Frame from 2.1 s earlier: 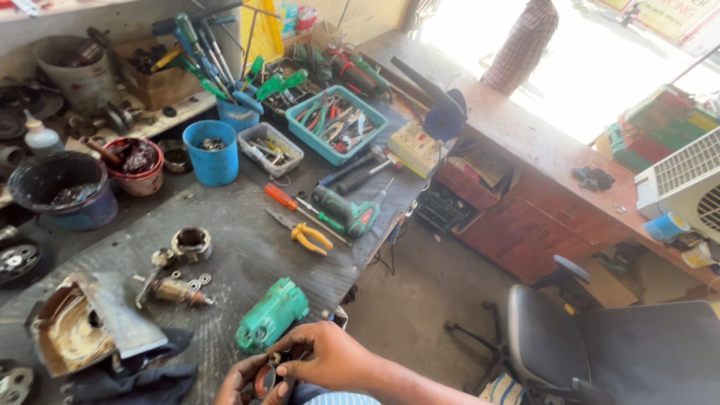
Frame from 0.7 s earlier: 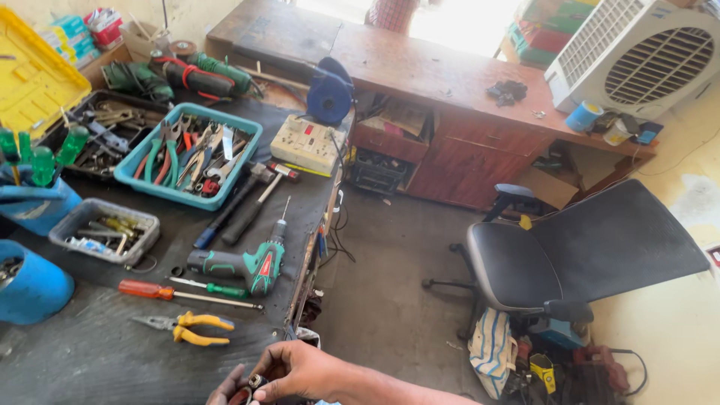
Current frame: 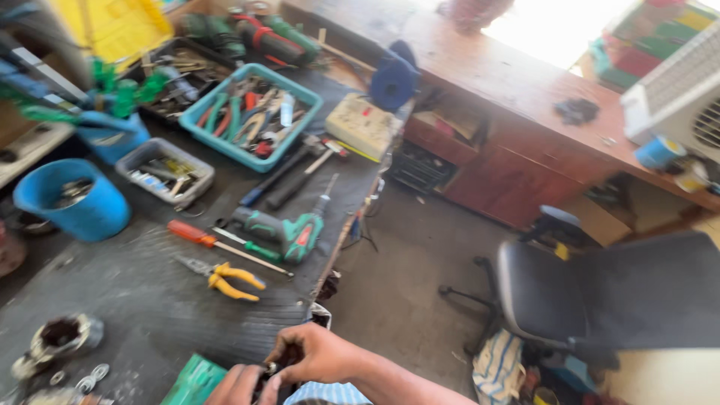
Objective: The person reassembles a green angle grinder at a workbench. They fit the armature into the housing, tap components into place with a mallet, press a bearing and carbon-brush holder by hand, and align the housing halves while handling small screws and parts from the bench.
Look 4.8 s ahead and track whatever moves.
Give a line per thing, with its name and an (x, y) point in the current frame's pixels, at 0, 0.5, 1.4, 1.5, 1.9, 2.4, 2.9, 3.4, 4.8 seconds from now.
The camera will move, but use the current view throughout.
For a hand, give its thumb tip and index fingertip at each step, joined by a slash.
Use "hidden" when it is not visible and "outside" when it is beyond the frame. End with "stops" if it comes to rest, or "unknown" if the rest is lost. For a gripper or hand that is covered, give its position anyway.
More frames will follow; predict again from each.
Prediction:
small black carbon-brush holder: (271, 367) (267, 372) outside outside outside outside outside outside outside
left hand: (273, 370)/(264, 358) (266, 375)/(253, 368) outside outside outside outside outside outside outside

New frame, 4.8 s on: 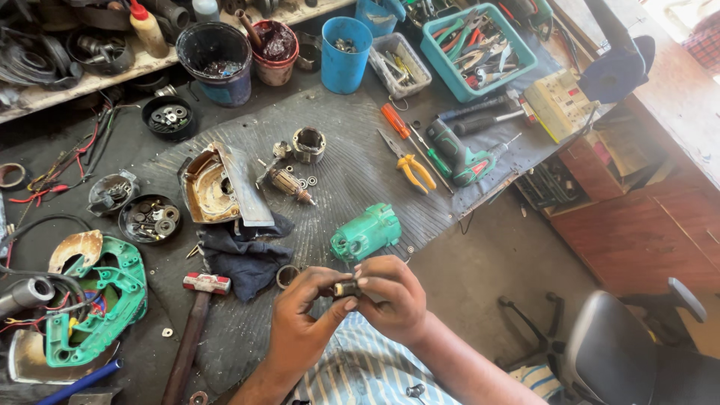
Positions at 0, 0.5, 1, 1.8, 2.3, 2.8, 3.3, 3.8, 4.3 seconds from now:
small black carbon-brush holder: (345, 288) (342, 285) (342, 282) (349, 230) (368, 219) (372, 218) (366, 216) stops
red-headed hammer with wooden handle: (196, 320) (196, 320) (196, 320) (196, 320) (196, 320) (196, 320) (196, 320) (217, 292) (243, 264)
left hand: (356, 303)/(348, 279) (342, 296)/(345, 274) (345, 276)/(334, 261) (356, 237)/(350, 219) (373, 227)/(365, 210) (376, 226)/(370, 211) (371, 224)/(362, 210) (232, 295)/(200, 289) (257, 275)/(236, 273)
right hand: (348, 291)/(361, 276) (347, 295)/(352, 273) (357, 289)/(358, 278) (367, 243)/(358, 212) (381, 232)/(370, 205) (384, 232)/(373, 205) (378, 230)/(369, 202) (383, 229)/(377, 200) (377, 227)/(373, 201)

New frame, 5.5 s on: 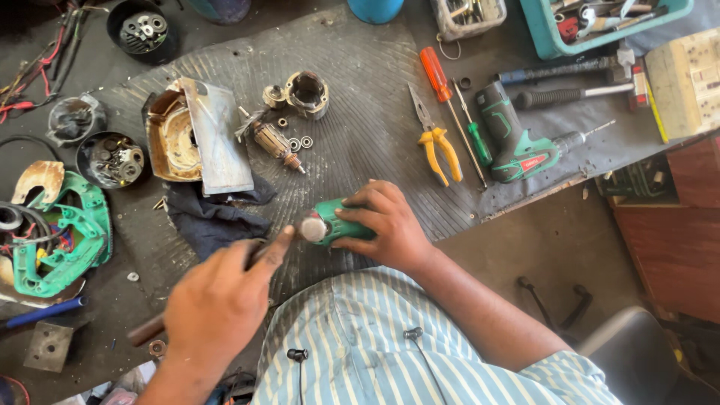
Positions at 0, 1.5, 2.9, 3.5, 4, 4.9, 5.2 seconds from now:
green motor housing: (342, 222) (342, 221) (345, 216) (341, 203) (344, 205) (346, 217) (341, 223)
small black carbon-brush holder: hidden (321, 224) hidden hidden (324, 228) (327, 234) (329, 242)
red-headed hammer with wooden handle: (257, 254) (179, 281) (179, 281) (179, 281) (179, 281) (179, 281) (194, 261)
left hand: (264, 268)/(284, 230) (269, 247)/(260, 226) (320, 233)/(305, 217) (314, 239)/(299, 206) (314, 241)/(300, 208) (290, 234)/(277, 219) (211, 261)/(187, 243)
right hand: (340, 247)/(341, 213) (361, 226)/(360, 194) (378, 202)/(376, 180) (382, 202)/(377, 166) (382, 202)/(380, 163) (353, 218)/(363, 182) (345, 246)/(349, 209)

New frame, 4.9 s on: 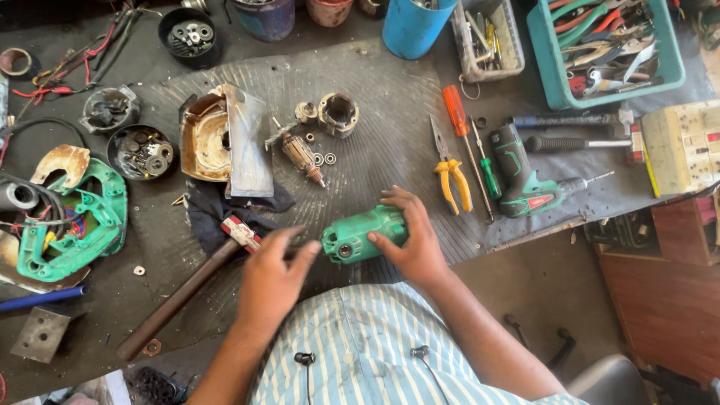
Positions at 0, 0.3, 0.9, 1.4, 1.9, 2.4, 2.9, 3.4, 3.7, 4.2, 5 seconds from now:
green motor housing: (364, 235) (362, 240) (353, 235) (356, 234) (355, 236) (356, 236) (365, 237) (360, 248) (341, 242) (328, 270) (323, 272)
red-headed hammer with wooden handle: (200, 278) (213, 261) (274, 262) (289, 265) (287, 267) (283, 268) (218, 254) (211, 262) stops
left hand: (311, 245)/(298, 229) (229, 263)/(209, 243) (280, 277)/(266, 247) (292, 271)/(324, 237) (288, 281)/(320, 245) (286, 284)/(310, 250) (225, 271)/(238, 237) (331, 264)/(328, 244) (299, 252)/(302, 241) (292, 270)/(293, 258) (285, 287)/(288, 255)
right hand: (372, 237)/(386, 203) (364, 262)/(373, 227) (347, 258)/(352, 221) (347, 257)/(353, 220) (349, 263)/(353, 222) (351, 268)/(354, 221) (388, 264)/(400, 194) (384, 272)/(388, 220) (365, 295)/(382, 215) (328, 319)/(340, 247) (316, 320)/(330, 252)

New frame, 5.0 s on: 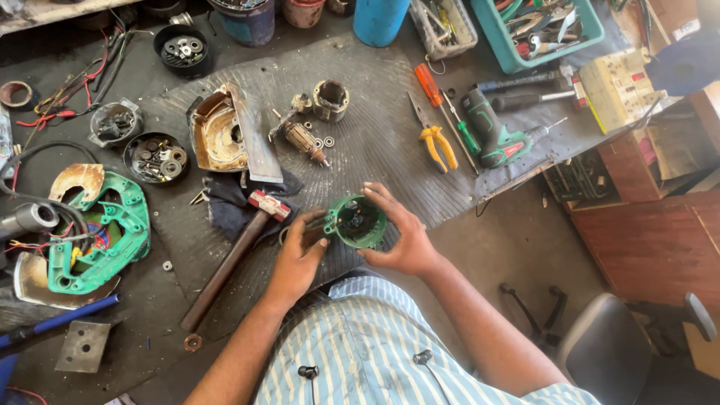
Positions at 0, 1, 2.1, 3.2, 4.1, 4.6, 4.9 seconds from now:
green motor housing: (357, 222) (353, 197) (373, 186) (367, 199) stops
cylindrical metal stator: (330, 100) (330, 100) (418, 181) (371, 213) stops
left hand: (325, 242)/(322, 215) (380, 223)/(335, 164) (393, 226)/(344, 154) (390, 234)/(345, 168) stops
right hand: (364, 254)/(367, 192) (367, 138)/(371, 109) (457, 158)/(405, 142) (394, 212)/(373, 169) (396, 211)/(374, 171) (392, 210)/(374, 169) (388, 211)/(370, 171)

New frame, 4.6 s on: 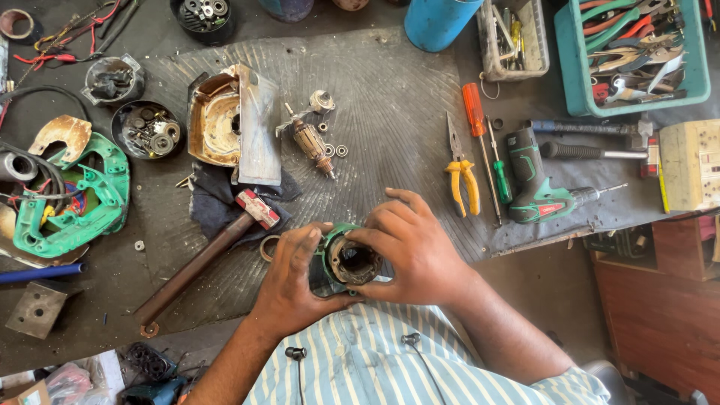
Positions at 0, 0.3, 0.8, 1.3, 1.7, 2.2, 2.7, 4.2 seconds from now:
cylindrical metal stator: (356, 260) (352, 258) (352, 267) (355, 275) (351, 269) (352, 269) (353, 265) (357, 261)
left hand: (360, 304)/(316, 230) (358, 302)/(314, 230) (333, 272)/(332, 230) (338, 283)/(349, 239) (332, 275)/(344, 236) (335, 271)/(343, 233) (336, 266)/(347, 231) (229, 258)/(211, 228)
right hand: (362, 287)/(351, 235) (357, 286)/(346, 236) (378, 262)/(342, 212) (374, 271)/(344, 230) (365, 266)/(340, 229) (347, 267)/(333, 231) (366, 255)/(341, 221) (369, 291)/(339, 213)

